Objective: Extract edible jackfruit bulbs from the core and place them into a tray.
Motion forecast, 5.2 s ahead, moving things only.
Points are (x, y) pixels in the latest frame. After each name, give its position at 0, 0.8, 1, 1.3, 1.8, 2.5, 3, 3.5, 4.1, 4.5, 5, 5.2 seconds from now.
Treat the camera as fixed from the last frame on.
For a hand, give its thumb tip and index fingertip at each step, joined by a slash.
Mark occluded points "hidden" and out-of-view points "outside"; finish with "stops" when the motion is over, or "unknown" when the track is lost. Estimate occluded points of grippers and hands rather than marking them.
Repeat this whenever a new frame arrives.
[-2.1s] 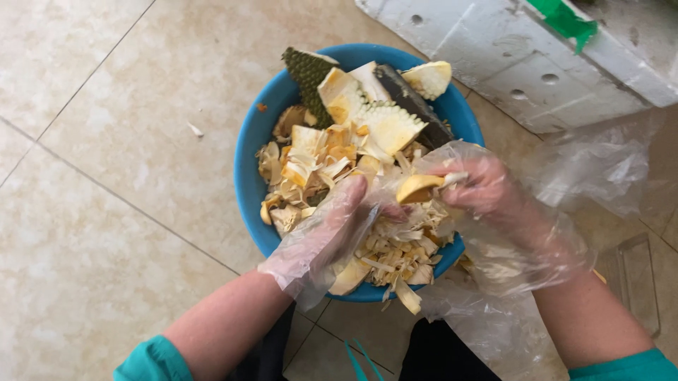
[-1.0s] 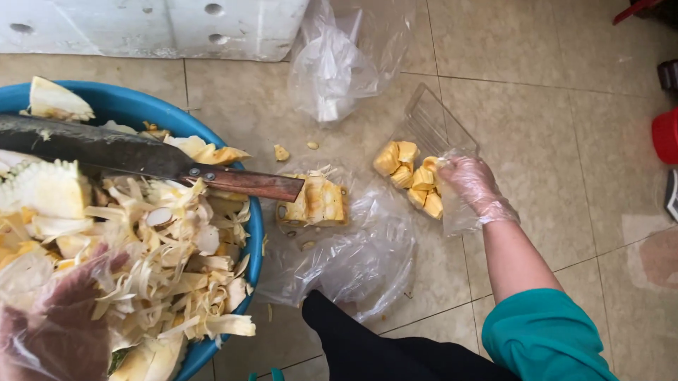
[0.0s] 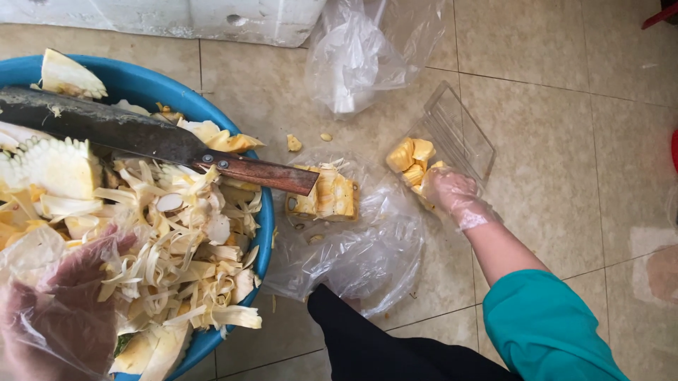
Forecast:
yellow jackfruit bulb: (433, 175) (465, 189) stops
clump of stringy jackfruit fibers: hidden (428, 141) (357, 152) (211, 198) outside (17, 221) (159, 271) (53, 242) (122, 283) (174, 226) (141, 194) (185, 188)
left hand: outside/(40, 222) outside/(30, 251) outside outside outside outside outside outside outside outside (41, 341)/(58, 314) outside/(18, 342)
right hand: (432, 187)/(435, 187) (436, 142)/(426, 126) (311, 85)/(271, 189) (169, 142)/(122, 121) outside/(1, 209) outside (166, 279)/(176, 268) (4, 241)/(29, 234) (117, 280)/(136, 285) (159, 213)/(159, 205) (130, 182)/(133, 188) (178, 174)/(181, 179)

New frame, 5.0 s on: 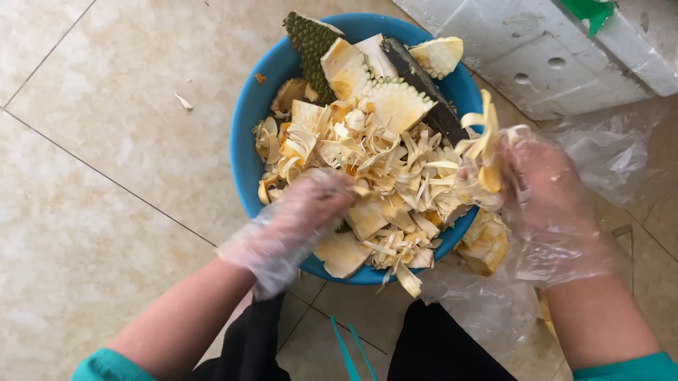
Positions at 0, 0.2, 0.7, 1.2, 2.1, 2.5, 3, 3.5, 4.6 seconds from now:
clump of stringy jackfruit fibers: (485, 157) (479, 167) (378, 156) (484, 115) (576, 269) hidden hidden hidden hidden
fibrous jackfruit chunk: (484, 241) (484, 241) (484, 241) (484, 241) (484, 241) (482, 238) (480, 235) (514, 257) (585, 176)
left hand: (344, 193)/(356, 185) (327, 187)/(339, 184) (327, 190)/(310, 156) (296, 164)/(310, 227) (367, 236)/(352, 149) (464, 287)/(459, 265) (483, 245)/(454, 236) (519, 268)/(513, 239) (293, 204)/(356, 145)
right hand: (489, 146)/(484, 150) (485, 157)/(483, 161) (391, 159)/(380, 149) (522, 98)/(497, 93) (574, 285)/(590, 259) (499, 244)/(515, 236) (502, 252)/(510, 243) (539, 295)/(549, 269) (564, 227)/(633, 107)

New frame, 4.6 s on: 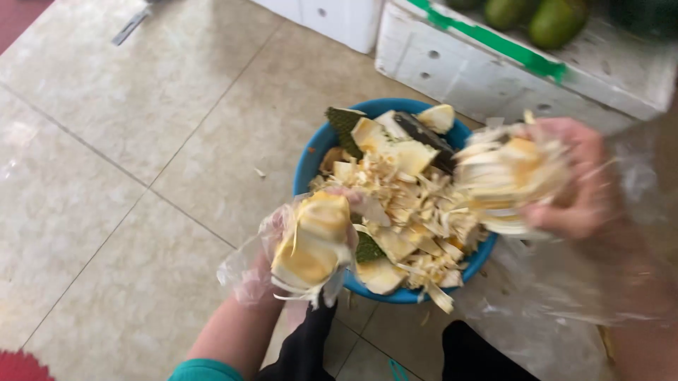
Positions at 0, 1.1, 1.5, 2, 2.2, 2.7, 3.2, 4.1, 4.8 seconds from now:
fibrous jackfruit chunk: (511, 177) (415, 190) stops
jackfruit bulb wrapped in white fibers: (314, 241) (387, 246) hidden hidden hidden (433, 192) (429, 184) (507, 148) (413, 171)
left hand: (324, 210)/(365, 176) (361, 159)/(327, 140) (355, 154)/(304, 133) (349, 130)/(296, 116) (346, 126)/(296, 109) (390, 189)/(384, 105) (432, 203)/(422, 155) (376, 175)/(395, 159) (358, 151)/(404, 146)
right hand: (508, 214)/(525, 131) (463, 204)/(472, 160) (363, 276)/(371, 244) (358, 258)/(359, 253) (351, 272)/(348, 268) (466, 200)/(446, 171) (444, 208)/(441, 153) (521, 154)/(532, 133) (422, 193)/(435, 154)

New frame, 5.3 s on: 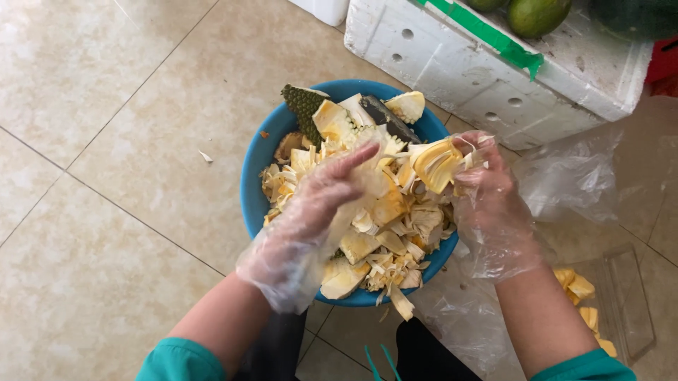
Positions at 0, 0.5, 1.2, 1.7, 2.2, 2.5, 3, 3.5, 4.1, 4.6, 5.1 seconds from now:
jackfruit bulb wrapped in white fibers: (436, 164) (412, 176) (377, 186) (376, 189) (378, 191) (378, 192) (379, 190) (367, 182) (366, 169) (393, 173) (381, 196)
left hand: (361, 186)/(383, 145) (404, 229)/(384, 131) (388, 219)/(372, 158) (395, 229)/(385, 163) (390, 185)/(385, 170) (389, 177)/(385, 160) (373, 213)/(380, 166) (348, 167)/(369, 156) (339, 157)/(356, 145) (369, 198)/(370, 141) (400, 236)/(378, 169)
right hand: (438, 188)/(447, 143) (437, 187)/(439, 156) (404, 204)/(409, 159) (402, 206)/(406, 186) (400, 207)/(398, 177) (399, 199)/(390, 186) (420, 191)/(419, 197) (384, 192)/(398, 152) (432, 186)/(435, 144) (423, 202)/(416, 170) (418, 212)/(406, 187)

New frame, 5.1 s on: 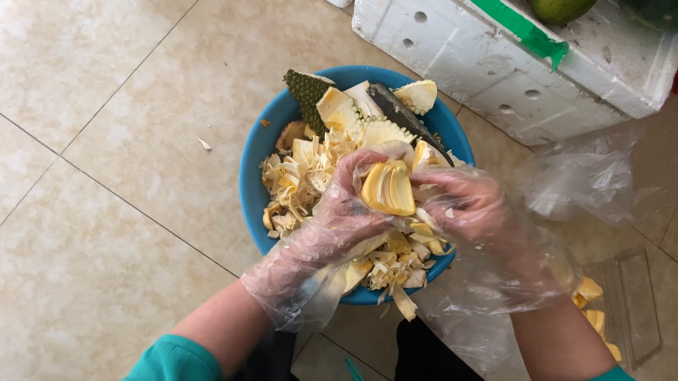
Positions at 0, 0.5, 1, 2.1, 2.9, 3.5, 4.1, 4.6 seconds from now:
jackfruit bulb wrapped in white fibers: (389, 188) (395, 195) (395, 199) (396, 192) (410, 225) (394, 197) (378, 182) (379, 179)
left hand: (407, 232)/(386, 160) (403, 222)/(397, 164) (404, 223)/(403, 170) (410, 219)/(393, 146) (400, 244)/(390, 144) (396, 188)/(364, 145) (360, 172)/(367, 151) (364, 164)/(368, 147)
right hand: (426, 207)/(415, 180) (421, 212)/(418, 201) (421, 211)/(418, 202) (459, 196)/(454, 182) (449, 233)/(427, 204) (433, 206)/(425, 190) (451, 178)/(453, 157) (410, 220)/(435, 171)

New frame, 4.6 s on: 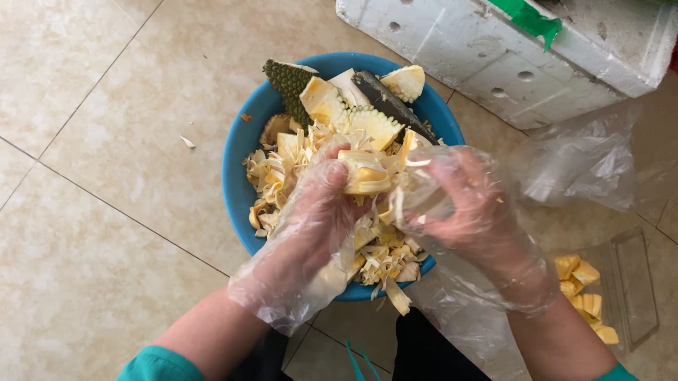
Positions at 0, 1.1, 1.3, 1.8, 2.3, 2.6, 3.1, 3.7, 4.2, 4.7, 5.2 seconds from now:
jackfruit bulb wrapped in white fibers: (366, 173) (367, 176) (367, 176) (367, 177) (360, 184) (371, 190) (361, 180) (375, 197) (376, 215) (374, 212) (375, 225)
left hand: (347, 159)/(353, 139) (373, 191)/(347, 159) (372, 190)/(345, 159) (384, 174)/(354, 149) (337, 156)/(360, 150) (347, 167)/(371, 160) (329, 164)/(342, 147) (357, 190)/(364, 162) (369, 200)/(386, 175) (365, 178)/(386, 174) (368, 188)/(400, 198)
right hand: (399, 215)/(422, 163) (394, 197)/(414, 193) (406, 189)/(416, 199) (395, 190)/(401, 184) (434, 177)/(436, 173) (415, 176)/(404, 183) (413, 213)/(433, 185) (404, 204)/(405, 198) (394, 221)/(406, 223) (419, 226)/(391, 224) (443, 210)/(421, 199)

